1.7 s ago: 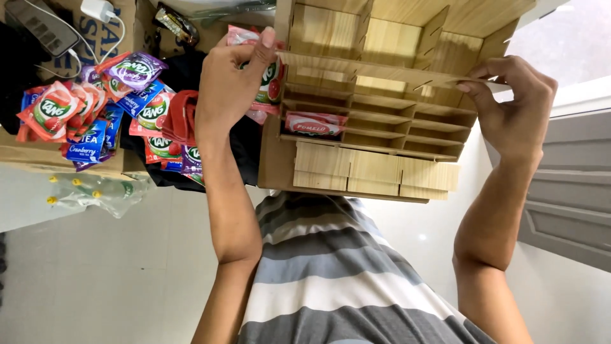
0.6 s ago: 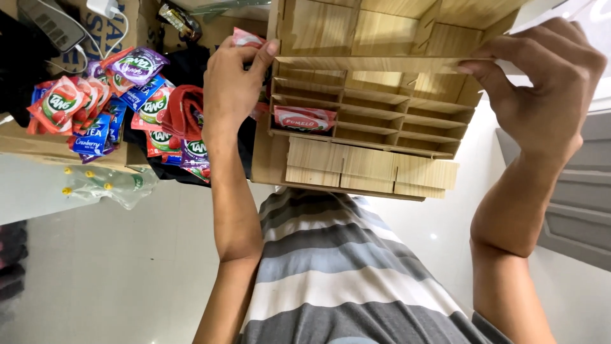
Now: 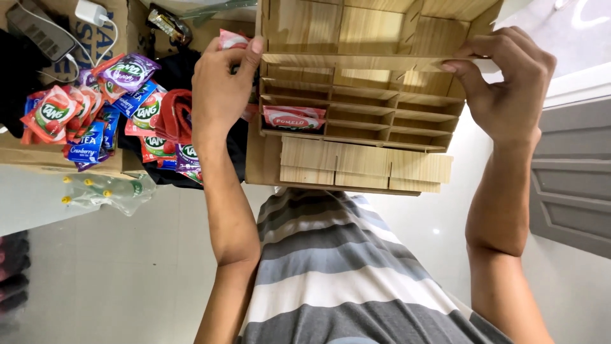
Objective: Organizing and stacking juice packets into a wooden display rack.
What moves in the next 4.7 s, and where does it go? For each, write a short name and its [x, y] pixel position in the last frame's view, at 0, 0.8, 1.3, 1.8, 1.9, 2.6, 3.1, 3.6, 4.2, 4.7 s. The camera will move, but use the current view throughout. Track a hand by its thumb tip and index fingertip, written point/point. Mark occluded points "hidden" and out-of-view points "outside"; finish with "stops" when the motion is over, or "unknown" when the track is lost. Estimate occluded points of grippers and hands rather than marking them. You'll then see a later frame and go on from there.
slotted wooden divider: [368, 62] [367, 69] [368, 70] [373, 72] [370, 74] [397, 69] stops
slotted wooden divider: [365, 161] [365, 161] [365, 161] [365, 161] [365, 161] [365, 161] [372, 161] [372, 181] [397, 36] [397, 45]
bunch of pink Tang packets: [240, 59] [242, 61] [247, 62] [250, 62] [249, 63] [245, 63] [231, 73] [246, 77] [258, 38] [268, 33]
left hand: [261, 39]/[254, 61] [271, 43]/[259, 65] [277, 45]/[266, 63] [275, 46]/[264, 64] [278, 50]/[265, 63] [273, 50]/[260, 58] [239, 47]/[233, 61] [261, 56]/[259, 61] [295, 17]/[279, 28] [304, 23]/[287, 30]
right hand: [455, 65]/[467, 60] [449, 75]/[456, 75] [448, 73]/[459, 73] [447, 83]/[454, 74] [441, 83]/[451, 75] [449, 112]/[454, 87] [403, 187]/[408, 156] [414, 198]/[425, 167] [452, 51]/[456, 38] [450, 62]/[443, 47]

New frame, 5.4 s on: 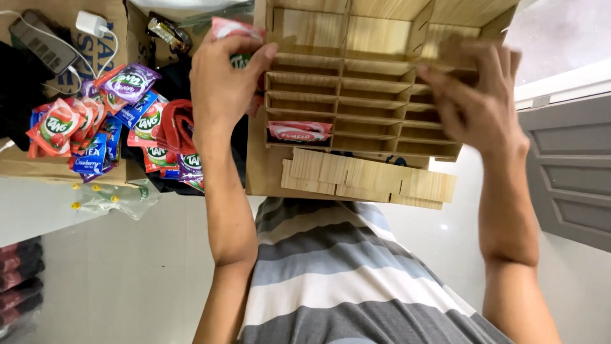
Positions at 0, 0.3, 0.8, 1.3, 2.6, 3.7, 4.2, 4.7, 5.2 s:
slotted wooden divider: [374, 176] [374, 176] [376, 169] [383, 174] [372, 41] [377, 37] [374, 46] [377, 52] [377, 52]
bunch of pink Tang packets: [239, 54] [230, 71] [243, 71] [240, 49] [238, 40] [245, 35] [245, 32] [242, 31] [237, 27]
left hand: [273, 48]/[257, 46] [251, 47]/[243, 58] [266, 52]/[258, 55] [271, 40]/[254, 31] [263, 23]/[257, 22] [275, 20]/[260, 16] [274, 28]/[260, 14] [272, 29]/[259, 17] [270, 25]/[254, 14]
right hand: [439, 80]/[421, 69] [377, 183]/[374, 169] [379, 185]/[385, 152] [386, 195]/[398, 177] [398, 46]/[394, 39] [391, 44]/[391, 37] [383, 51]/[380, 38] [369, 163]/[371, 149] [375, 198]/[377, 181]

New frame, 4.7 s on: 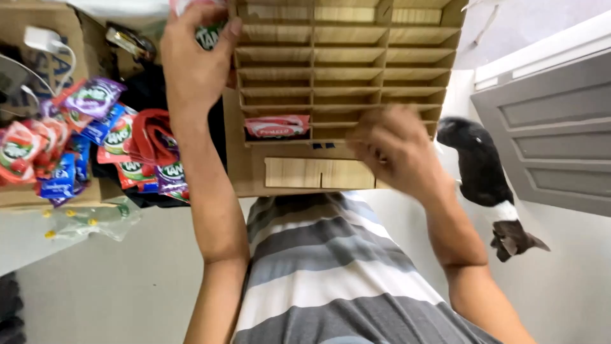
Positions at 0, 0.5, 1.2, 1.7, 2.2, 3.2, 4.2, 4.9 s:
slotted wooden divider: [346, 174] [346, 178] outside [344, 8] [345, 14] [340, 20] stops
bunch of pink Tang packets: [205, 27] [200, 23] [195, 11] [196, 12] [196, 9] [214, 1] [170, 186] [217, 186]
red Tang packet: hidden hidden hidden hidden hidden hidden [209, 173] [205, 153]
left hand: [237, 23]/[221, 11] [234, 18]/[216, 8] outside outside outside outside [181, 195]/[185, 175] [210, 203]/[211, 161]
right hand: [350, 152]/[350, 138] [359, 186]/[359, 169] [368, 2]/outside [358, 15]/[334, 1] [359, 23]/[340, 5] [338, 44]/outside [200, 197]/[198, 147] [213, 213]/[248, 160]

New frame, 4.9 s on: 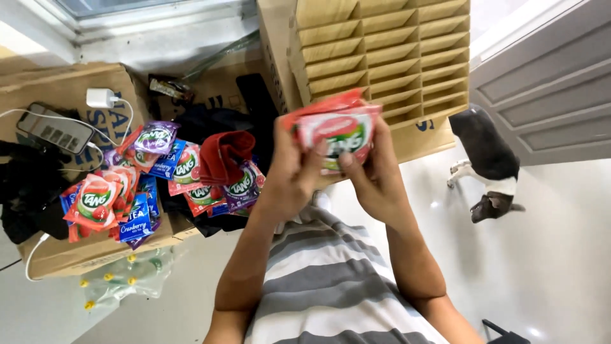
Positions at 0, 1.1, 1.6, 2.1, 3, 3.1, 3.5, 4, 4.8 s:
bunch of pink Tang packets: [336, 134] [325, 134] [357, 50] [359, 63] [396, 74] [396, 71] [367, 73] [338, 83] [356, 81]
red Tang packet: [325, 105] [311, 110] [332, 43] [338, 62] [352, 80] [350, 79] [346, 77] [337, 88] [347, 79]
left hand: [334, 148]/[325, 116] [324, 147]/[313, 134] [336, 65]/[318, 46] [341, 83]/[326, 59] [330, 95]/[332, 76] [329, 95]/[332, 81] [321, 96]/[331, 77] [313, 97]/[316, 92] [334, 119]/[323, 105]
right hand: [336, 157]/[360, 105] [353, 131]/[353, 106] [354, 81]/[363, 50] [357, 87]/[365, 80] [364, 115]/[363, 70] [367, 111]/[367, 63] [358, 115]/[355, 74] [359, 92]/[353, 74] [371, 104]/[375, 90]

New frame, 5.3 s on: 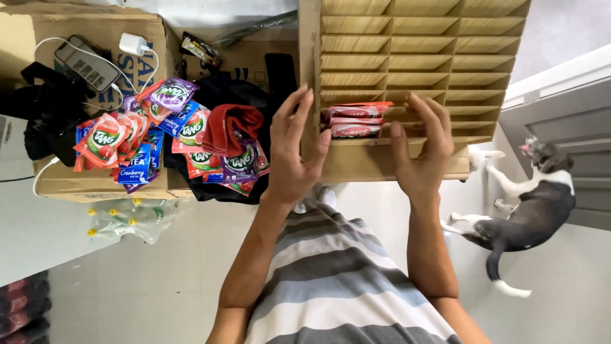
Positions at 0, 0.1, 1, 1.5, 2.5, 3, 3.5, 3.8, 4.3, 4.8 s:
red Tang packet: [360, 106] [360, 106] [360, 106] [354, 106] [353, 106] [366, 92] [262, 186] [248, 163] [237, 142] [204, 106]
pink pomelo Tang packet: [192, 130] [192, 130] [192, 130] [192, 130] [192, 130] [192, 130] [192, 130] [192, 130] [186, 151] [144, 188]
left hand: [329, 133]/[313, 99] [336, 135]/[313, 92] [342, 142]/[322, 100] [341, 82]/[337, 84] [339, 90]/[337, 92] [314, 89]/[315, 82] [233, 206]/[231, 182] [194, 170]/[196, 169] [179, 157]/[183, 166] [147, 193]/[126, 171]
right hand: [397, 123]/[411, 95] [383, 127]/[409, 88] [381, 132]/[398, 98] [360, 141]/[361, 123] [368, 151]/[366, 132] [369, 130]/[426, 79] [276, 184]/[276, 179] [249, 161]/[250, 149] [227, 135]/[232, 121] [214, 135]/[216, 96]

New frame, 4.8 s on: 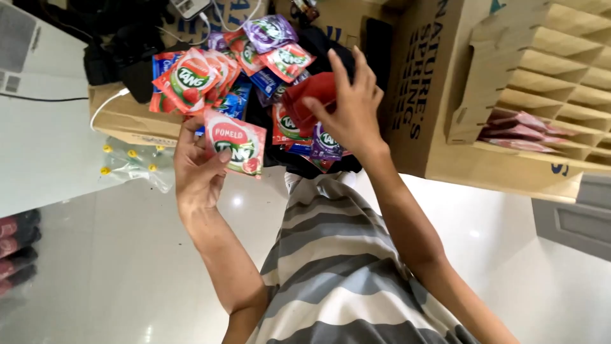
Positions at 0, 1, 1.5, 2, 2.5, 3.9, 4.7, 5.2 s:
pink pomelo Tang packet: [235, 144] [294, 92] [311, 111] [343, 123] [273, 120] [517, 81] [602, 99] [608, 63]
red cloth: [312, 98] [329, 129] [325, 159] [360, 155] [323, 147] hidden [400, 103] [400, 103]
left hand: [232, 149]/[208, 117] [267, 104]/[304, 84] [288, 123]/[318, 105] [330, 146]/[360, 132] [253, 108]/[275, 90] [475, 119]/[463, 81] [540, 125]/[528, 116] [566, 73]/[574, 63]
right hand: [311, 95]/[334, 48] [334, 133]/[344, 94] [324, 120]/[343, 122] [359, 131]/[376, 131] [320, 119]/[331, 114] [588, 138]/outside [563, 157]/[585, 119] [574, 99]/[582, 86]

